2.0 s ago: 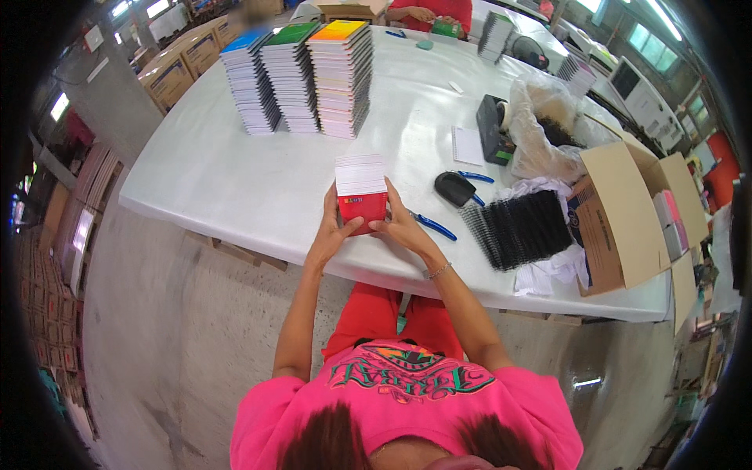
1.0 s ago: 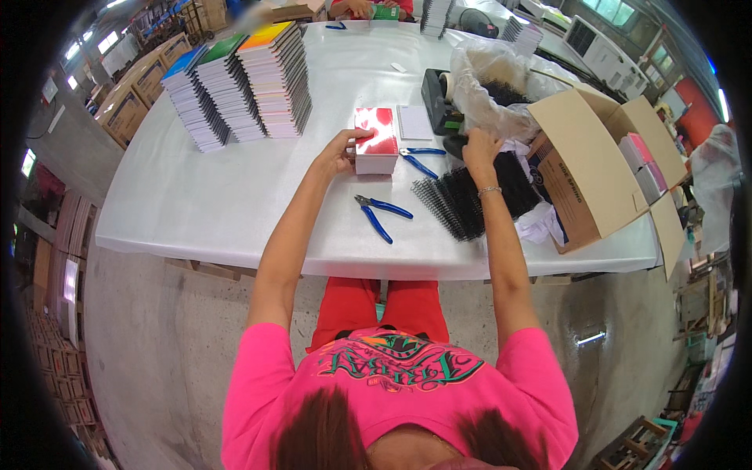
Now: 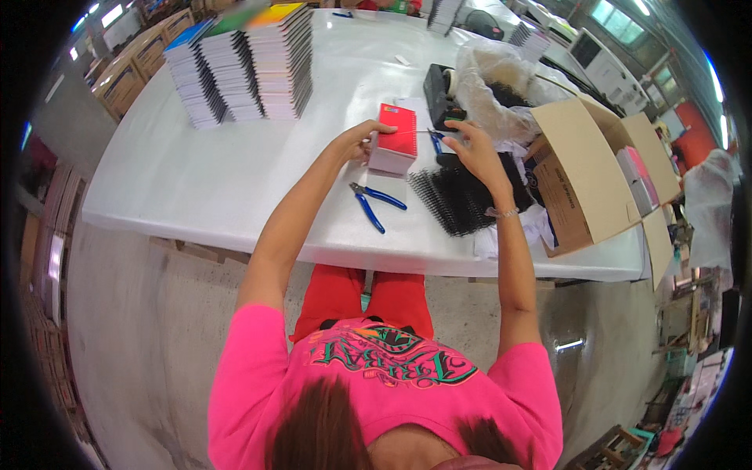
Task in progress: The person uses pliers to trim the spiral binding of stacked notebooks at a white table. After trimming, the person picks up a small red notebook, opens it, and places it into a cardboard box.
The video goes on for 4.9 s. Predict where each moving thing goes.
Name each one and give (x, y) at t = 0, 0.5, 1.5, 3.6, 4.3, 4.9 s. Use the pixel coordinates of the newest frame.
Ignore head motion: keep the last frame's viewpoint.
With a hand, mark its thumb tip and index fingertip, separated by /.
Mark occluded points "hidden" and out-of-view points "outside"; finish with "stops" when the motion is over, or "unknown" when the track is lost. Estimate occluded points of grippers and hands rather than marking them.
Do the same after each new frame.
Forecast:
stack of small red notebooks: (394, 139) (398, 144) (408, 125) stops
left hand: (395, 128)/(382, 140) (392, 135)/(387, 143) (369, 118)/(356, 125) (285, 196)/(285, 194) stops
right hand: (447, 141)/(448, 125) (527, 200)/(530, 180) (589, 139)/(591, 148) (590, 138)/(595, 146) (592, 135)/(595, 145) (592, 131)/(595, 144)

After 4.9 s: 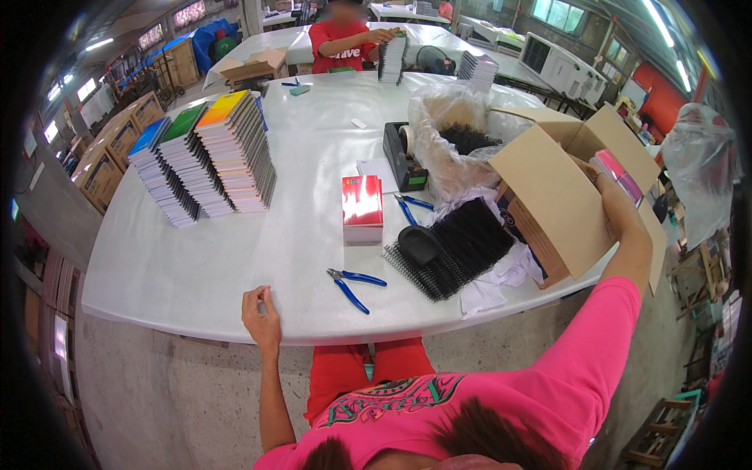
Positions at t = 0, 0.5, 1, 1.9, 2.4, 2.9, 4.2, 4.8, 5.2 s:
stack of small red notebooks: hidden hidden hidden (568, 126) (553, 167) (462, 235) (276, 266) (277, 265) (268, 262)
left hand: (265, 291)/(265, 289) (264, 292)/(264, 290) (265, 291)/(265, 289) (263, 287)/(264, 285) (393, 248)/(371, 199) (442, 247)/(452, 209) (258, 273)/(274, 258) (259, 272)/(272, 258) (252, 276)/(268, 258)
right hand: (554, 145)/(560, 156) (555, 140)/(561, 153) (555, 138)/(560, 154) (552, 113)/(581, 83) (559, 191)/(555, 182) (462, 279)/(443, 293) (556, 174)/(550, 166) (555, 165)/(547, 147) (584, 113)/(596, 89)

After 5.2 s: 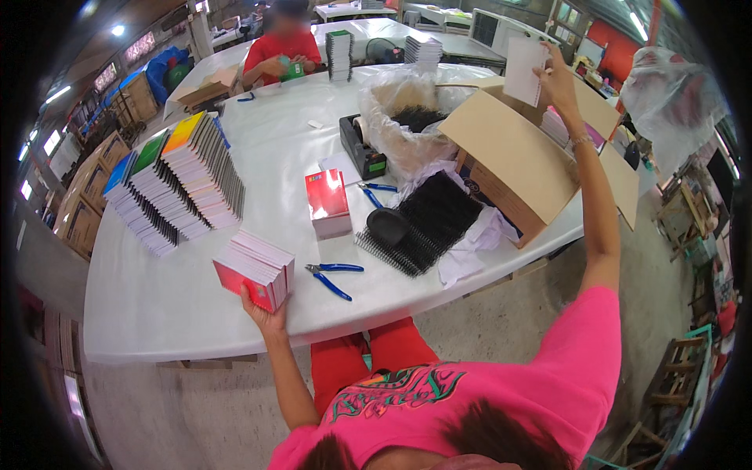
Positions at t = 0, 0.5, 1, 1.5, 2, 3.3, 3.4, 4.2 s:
stack of small red notebooks: (254, 270) (293, 260) (304, 264) (321, 264) (332, 255) (267, 278) (268, 277) (323, 165)
red notebook cover sheet: (524, 70) (408, 180) (387, 196) (357, 261) (363, 221) hidden hidden hidden
left hand: (241, 285)/(253, 267) (277, 252)/(310, 222) (301, 251)/(337, 233) (294, 269)/(328, 246) (287, 277)/(322, 245) (284, 303)/(247, 273) (284, 304)/(249, 275) (317, 160)/(323, 165)
right hand: (533, 70)/(542, 46) (448, 191)/(442, 187) (412, 201)/(411, 184) (370, 254)/(356, 213) (357, 212)/(351, 194) (290, 306)/(276, 250) (291, 306)/(276, 250) (333, 166)/(332, 174)

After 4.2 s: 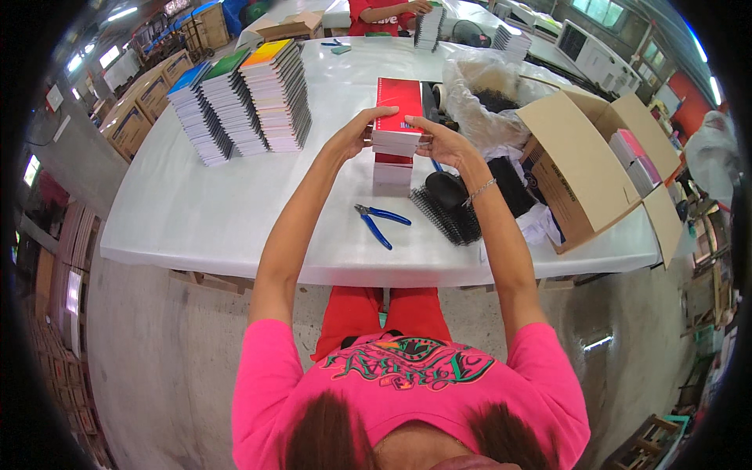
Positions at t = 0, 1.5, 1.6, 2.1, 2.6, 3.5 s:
left hand: (394, 108)/(396, 117) (389, 109)/(389, 121) (387, 108)/(388, 122) (389, 100)/(365, 94) (398, 150)/(386, 122) (340, 180)/(336, 168)
right hand: (408, 118)/(403, 127) (402, 121)/(397, 139) (405, 122)/(395, 140) (433, 170)/(422, 162) (606, 152)/(617, 144) (598, 161)/(607, 155)

